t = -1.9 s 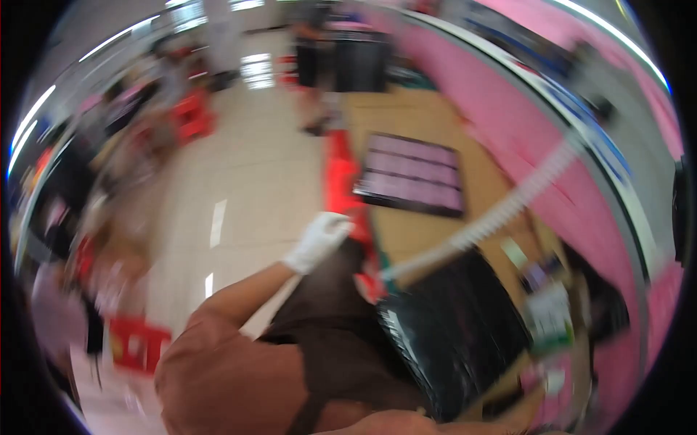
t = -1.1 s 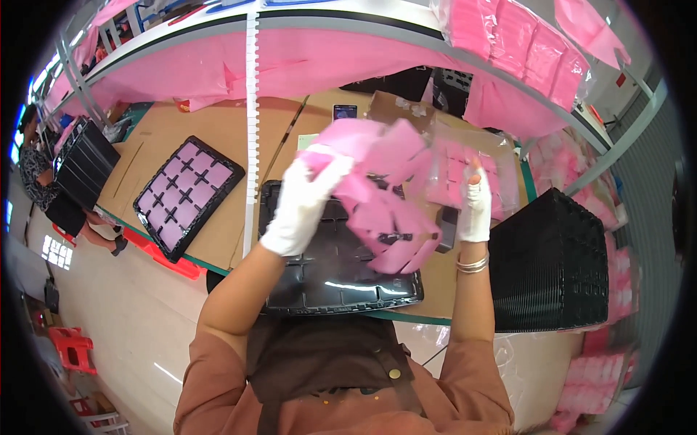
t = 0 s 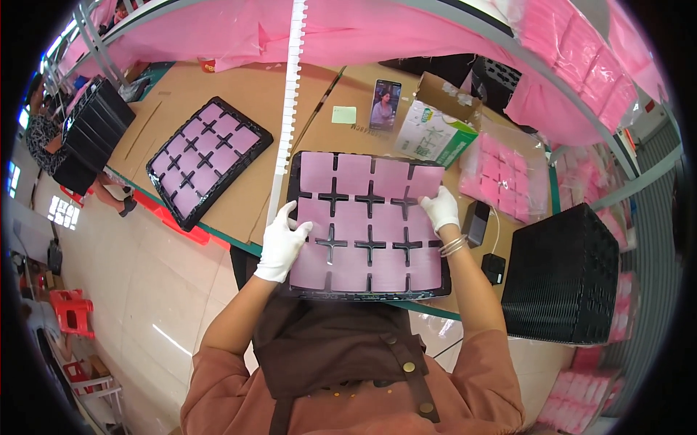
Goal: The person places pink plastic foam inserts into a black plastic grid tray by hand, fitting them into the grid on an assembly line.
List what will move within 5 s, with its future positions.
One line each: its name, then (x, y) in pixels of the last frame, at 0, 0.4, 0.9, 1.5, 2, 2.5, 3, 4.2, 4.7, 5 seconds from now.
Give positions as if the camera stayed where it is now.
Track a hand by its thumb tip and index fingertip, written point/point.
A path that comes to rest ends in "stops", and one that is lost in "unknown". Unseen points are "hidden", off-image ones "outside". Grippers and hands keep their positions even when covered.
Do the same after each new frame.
pink foam grid sheet: (370, 223) (371, 224) (370, 227) (371, 223) (369, 216) (189, 150) (209, 155) (204, 159) stops
black plastic grid tray: (370, 227) (370, 227) (370, 227) (370, 227) (367, 219) (192, 152) (211, 157) (206, 161) stops
white adhesive tab strip: (290, 109) (290, 109) (290, 109) (290, 109) (290, 109) (290, 109) (290, 109) (253, 94) (260, 103) (257, 102)
left hand: (309, 226)/(293, 204) (307, 222)/(291, 203) (351, 197)/(336, 170) (318, 298)/(314, 263) (294, 255)/(275, 234) (162, 214)/(152, 210) (183, 204)/(173, 209) (269, 166)/(271, 172) (283, 171)/(288, 170) (290, 158)/(296, 160)
right hand: (419, 198)/(430, 193) (437, 194)/(453, 186) (419, 167)/(413, 163) (441, 262)/(440, 261) (458, 246)/(457, 249) (403, 232)/(399, 232) (314, 181)/(319, 166) (329, 181)/(330, 178) (297, 180)/(303, 173) (302, 187)/(304, 182)

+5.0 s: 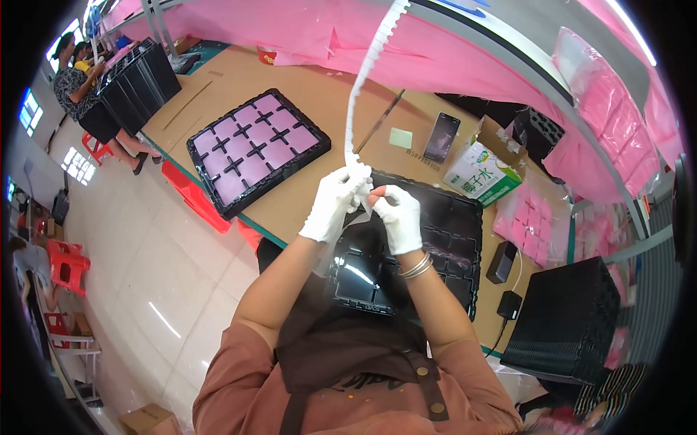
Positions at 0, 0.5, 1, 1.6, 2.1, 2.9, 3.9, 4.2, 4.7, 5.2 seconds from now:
white adhesive tab strip: (351, 111) (352, 116) (377, 101) (366, 94) (378, 95) (397, 122) (404, 114) (383, 121) (368, 154) (366, 138)
left hand: (362, 172)/(365, 174) (350, 173)/(355, 177) (374, 173)/(373, 180) (365, 163)/(369, 173) (391, 170)/(392, 174) (416, 172)/(415, 181) (407, 186)/(403, 192) (394, 177)/(391, 183) (356, 221)/(360, 222) (348, 243)/(352, 243)
right hand: (367, 201)/(369, 197) (358, 272)/(362, 270) (374, 200)/(373, 201) (459, 220)/(463, 221) (392, 185)/(390, 182) (443, 218)/(447, 216) (406, 198)/(412, 197) (433, 225)/(445, 226) (453, 293)/(468, 284) (466, 224)/(463, 220)

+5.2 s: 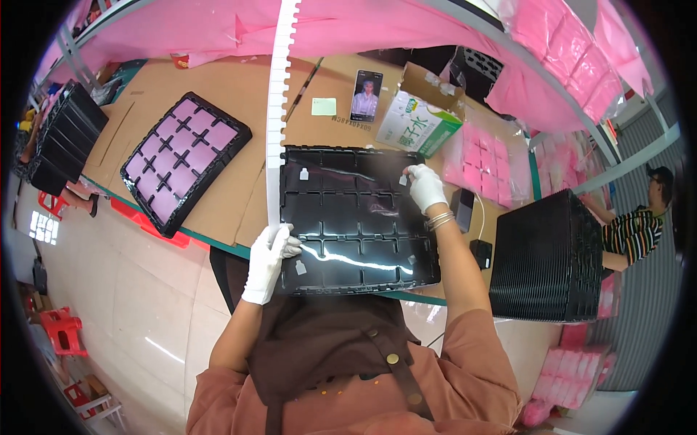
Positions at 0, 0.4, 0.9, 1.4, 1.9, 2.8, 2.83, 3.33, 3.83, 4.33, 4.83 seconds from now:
white adhesive tab strip: (276, 114) (278, 111) (281, 116) (282, 107) (289, 107) (283, 131) (284, 131) (284, 100) (294, 60) (263, 82) (276, 105)
left hand: (283, 228)/(290, 227) (281, 228)/(289, 228) (280, 228)/(288, 227) (245, 233)/(257, 231) (249, 237)/(259, 234) (249, 248)/(260, 245) (249, 247)/(259, 244) (254, 233)/(241, 225) (290, 117)/(293, 121) (237, 227)/(240, 229) (248, 273)/(249, 275)
right hand: (413, 178)/(409, 175) (407, 179)/(408, 178) (363, 169)/(361, 169) (319, 173)/(318, 172) (321, 172)/(320, 176) (317, 261)/(315, 262) (319, 261)/(317, 263) (446, 91)/(447, 94) outside outside outside

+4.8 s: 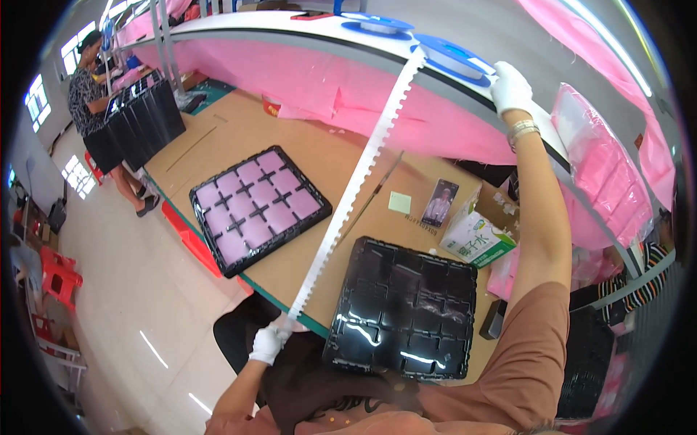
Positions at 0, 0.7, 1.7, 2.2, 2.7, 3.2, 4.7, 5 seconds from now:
pink foam grid sheet: hidden (516, 296) (517, 269) (511, 260) (559, 243) (378, 349) (413, 335) (436, 324)
white adhesive tab strip: (354, 187) (342, 198) (358, 189) stops
left hand: (287, 330)/(287, 331) (310, 304)/(312, 303) (282, 320)/(273, 314) (262, 309)/(254, 303) (402, 292)/(408, 275) (355, 302)/(362, 301) (376, 298)/(366, 267) (370, 296)/(361, 252)
right hand: (499, 78)/(494, 69) (372, 308)/(368, 302) (493, 228)/(491, 223) (540, 241)/(541, 237) (588, 225)/(586, 212) (372, 334)/(367, 330) (459, 310)/(457, 301) (495, 317)/(492, 282)

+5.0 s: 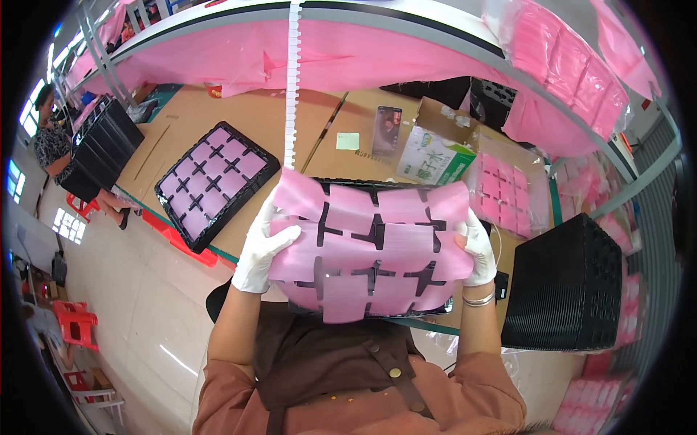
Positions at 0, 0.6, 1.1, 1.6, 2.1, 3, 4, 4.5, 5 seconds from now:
black plastic grid tray: (372, 246) (372, 246) (372, 246) (372, 246) (373, 246) (207, 179) stops
pink foam grid sheet: (372, 248) (373, 246) (375, 245) (375, 245) (374, 245) (205, 178) stops
white adhesive tab strip: (291, 120) (291, 120) (291, 120) (291, 120) (291, 120) (291, 120) (272, 131) (296, 146) (274, 173)
left hand: (302, 229)/(291, 188) (322, 234)/(303, 205) (298, 217)/(280, 199) (331, 242)/(317, 212) (304, 289)/(298, 276) (178, 230)/(172, 231) (280, 252)/(277, 245) (233, 226)/(249, 229) (277, 268)/(289, 269)
right hand: (457, 236)/(451, 198) (429, 237)/(438, 217) (459, 219)/(463, 210) (440, 208)/(439, 205) (461, 272)/(461, 279) (387, 267)/(386, 264) (275, 182)/(273, 174) (283, 283)/(284, 269) (290, 274)/(290, 270)

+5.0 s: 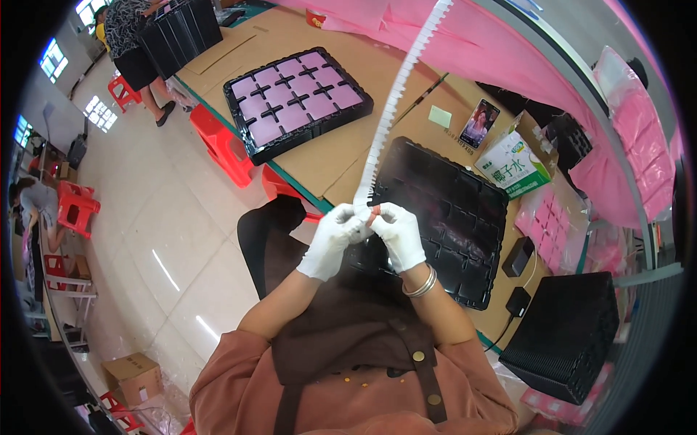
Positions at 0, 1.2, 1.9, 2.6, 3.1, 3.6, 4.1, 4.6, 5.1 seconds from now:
white adhesive tab strip: (389, 114) (371, 101) (397, 86) (393, 95) (380, 97) (377, 79) (391, 86) (384, 98) (368, 102)
left hand: (358, 206)/(365, 212) (330, 186)/(333, 187) (345, 185)/(349, 190) (356, 205)/(358, 207) (355, 204)/(356, 205) (342, 195)/(342, 196) (341, 198)/(341, 199) (356, 207)/(358, 208) (346, 202)/(346, 204)
right hand: (367, 217)/(366, 214) (406, 174)/(405, 172) (538, 156)/(541, 149) (370, 217)/(378, 215) (362, 216)/(373, 215) (419, 165)/(425, 166) (415, 159)/(420, 154) (368, 220)/(369, 217) (390, 239)/(394, 235)

